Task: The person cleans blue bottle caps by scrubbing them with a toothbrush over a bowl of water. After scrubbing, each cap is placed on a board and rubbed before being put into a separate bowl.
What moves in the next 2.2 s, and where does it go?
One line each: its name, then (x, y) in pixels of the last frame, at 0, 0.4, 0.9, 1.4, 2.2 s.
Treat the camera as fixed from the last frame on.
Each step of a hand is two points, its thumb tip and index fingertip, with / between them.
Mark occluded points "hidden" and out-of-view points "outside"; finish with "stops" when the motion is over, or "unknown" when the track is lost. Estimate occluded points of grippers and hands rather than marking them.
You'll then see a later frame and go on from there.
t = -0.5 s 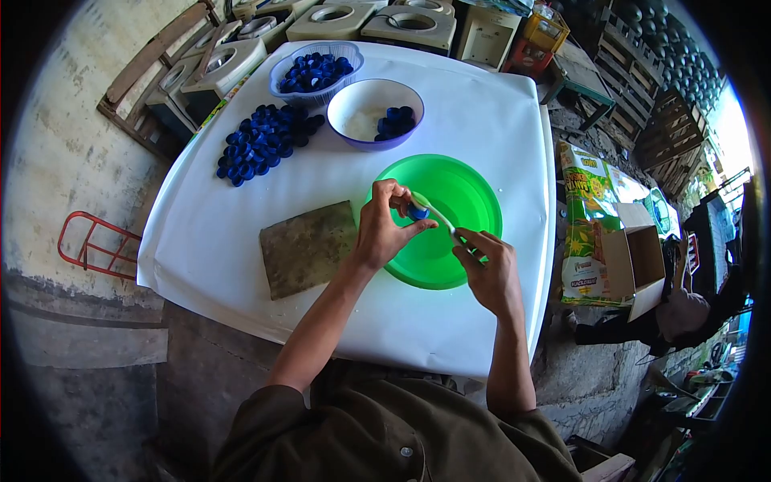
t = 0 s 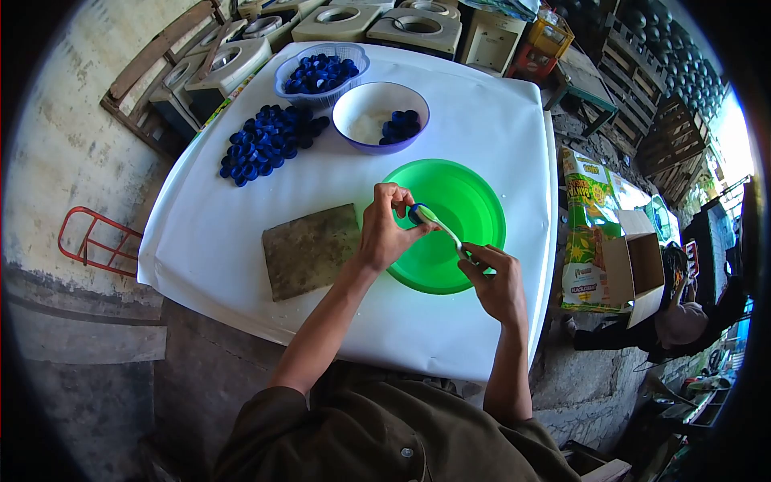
blue bottle cap: (416, 214) (417, 215) (416, 218) (414, 220) (426, 203)
white and green toothbrush: (453, 236) (457, 234) (450, 234) (454, 240) (478, 214)
left hand: (438, 227)/(399, 195) (438, 228)/(401, 197) (438, 230)/(404, 198) (439, 232)/(408, 198) (432, 213)/(433, 193)
right hand: (463, 262)/(464, 244) (463, 261)/(465, 243) (456, 267)/(458, 248) (462, 268)/(464, 250) (479, 237)/(485, 230)

